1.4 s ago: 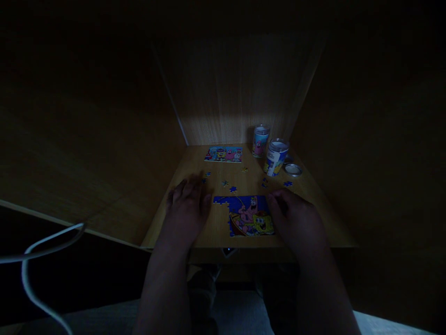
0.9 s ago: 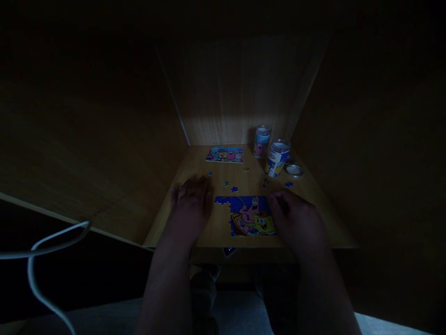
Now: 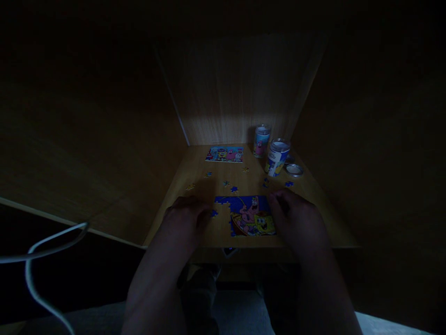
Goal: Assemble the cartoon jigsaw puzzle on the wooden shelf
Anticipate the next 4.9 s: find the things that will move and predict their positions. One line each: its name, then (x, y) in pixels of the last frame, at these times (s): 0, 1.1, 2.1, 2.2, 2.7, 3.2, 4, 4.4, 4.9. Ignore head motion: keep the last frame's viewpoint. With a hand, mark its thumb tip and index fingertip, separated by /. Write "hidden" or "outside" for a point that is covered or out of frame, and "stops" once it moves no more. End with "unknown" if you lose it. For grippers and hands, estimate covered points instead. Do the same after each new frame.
small blue jigsaw piece: (214, 213) (219, 213) (226, 214) stops
blue jigsaw piece with tan back: (190, 187) (190, 187) (190, 187) (190, 187) (190, 187) (193, 195) (199, 207) (203, 207) (203, 206)
left hand: (206, 213)/(213, 212) (216, 214)/(218, 214) (222, 215)/(233, 216) (222, 215)/(232, 217) (223, 217)/(235, 221) (197, 206)/(207, 201) (194, 212)/(200, 209) (199, 210)/(202, 210) (202, 209)/(201, 211)
right hand: (272, 198)/(270, 201) (272, 198)/(270, 201) (272, 197)/(270, 201) (272, 198)/(270, 201) (272, 197)/(270, 201) (272, 197)/(271, 202) (272, 198)/(270, 201) (286, 192)/(284, 194) (301, 196)/(301, 196)

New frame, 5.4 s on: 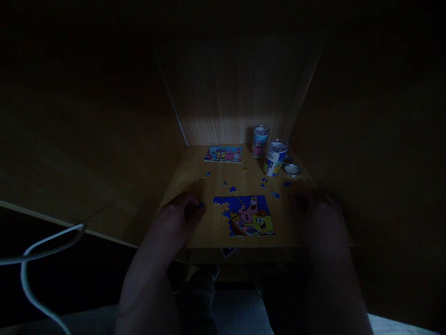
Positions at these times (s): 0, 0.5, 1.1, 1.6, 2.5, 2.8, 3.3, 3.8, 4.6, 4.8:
blue jigsaw piece with tan back: (202, 205) (201, 203) (203, 205) (205, 200) (208, 198) (208, 197) (208, 197) hidden hidden hidden
left hand: (201, 207)/(199, 211) (201, 207)/(201, 208) (203, 208)/(199, 213) (204, 203)/(199, 207) (207, 199)/(202, 205) (207, 199)/(202, 205) (207, 199)/(202, 204) (206, 200)/(203, 207) (195, 194)/(196, 193) (200, 199)/(196, 191)
right hand: (295, 197)/(297, 201) (293, 198)/(298, 199) (284, 199)/(283, 192) (271, 202)/(266, 185) (269, 203)/(269, 184) (269, 202)/(270, 186) (268, 202)/(270, 186) (268, 201)/(269, 186) stops

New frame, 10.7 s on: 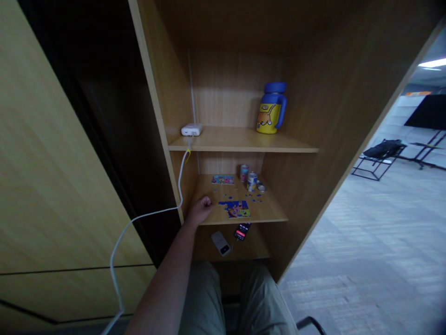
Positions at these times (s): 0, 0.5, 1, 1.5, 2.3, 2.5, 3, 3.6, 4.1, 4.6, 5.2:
blue jigsaw piece with tan back: (211, 204) (212, 204) (215, 198) (216, 197) (217, 196) (218, 198) (220, 204) (220, 206) (220, 205) hidden hidden
left hand: (216, 203)/(214, 199) (216, 205)/(212, 203) (218, 196)/(214, 198) (219, 195)/(217, 195) (220, 199)/(218, 196) (220, 201)/(219, 198) (220, 207)/(221, 203) (219, 205)/(220, 206) (221, 204)/(219, 211) (216, 202)/(216, 206) (216, 201)/(216, 207)

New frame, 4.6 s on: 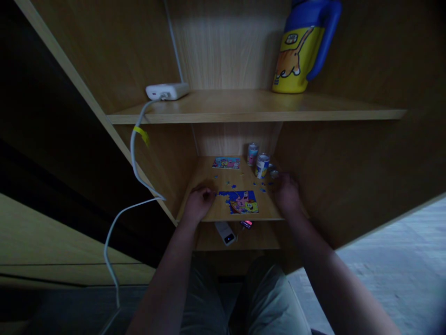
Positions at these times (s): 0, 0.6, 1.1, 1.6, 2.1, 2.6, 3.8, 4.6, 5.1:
small blue jigsaw piece: (264, 192) (264, 192) hidden hidden hidden hidden (221, 195) stops
right hand: (279, 187)/(277, 176) (274, 184)/(270, 181) (261, 189)/(262, 189) (263, 190)/(263, 191) (272, 220)/(269, 214) (287, 221)/(275, 217) (229, 193)/(226, 194) (251, 190)/(248, 192) (250, 191)/(247, 193)

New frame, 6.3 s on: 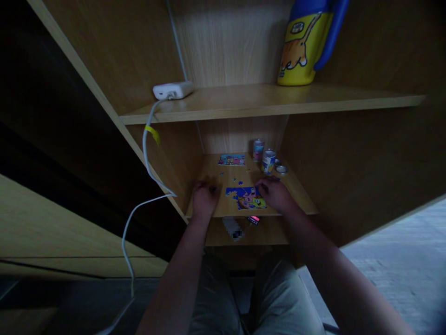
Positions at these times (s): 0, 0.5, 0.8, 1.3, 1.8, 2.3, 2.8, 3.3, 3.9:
blue jigsaw piece with tan back: hidden hidden hidden (218, 185) (214, 185) (221, 188) (227, 191) stops
left hand: (218, 187)/(216, 188) (218, 188)/(216, 189) (218, 189)/(217, 190) (218, 187)/(220, 184) (214, 185)/(213, 183) (221, 190)/(220, 189) (227, 193)/(227, 190) (226, 192)/(226, 189) (222, 195)/(229, 197)
right hand: (259, 186)/(255, 187) (259, 186)/(255, 187) (259, 186)/(255, 187) (259, 186)/(255, 187) (259, 186)/(255, 187) (259, 185)/(255, 187) (233, 200)/(230, 195) (228, 197)/(227, 194) (230, 196)/(232, 192)

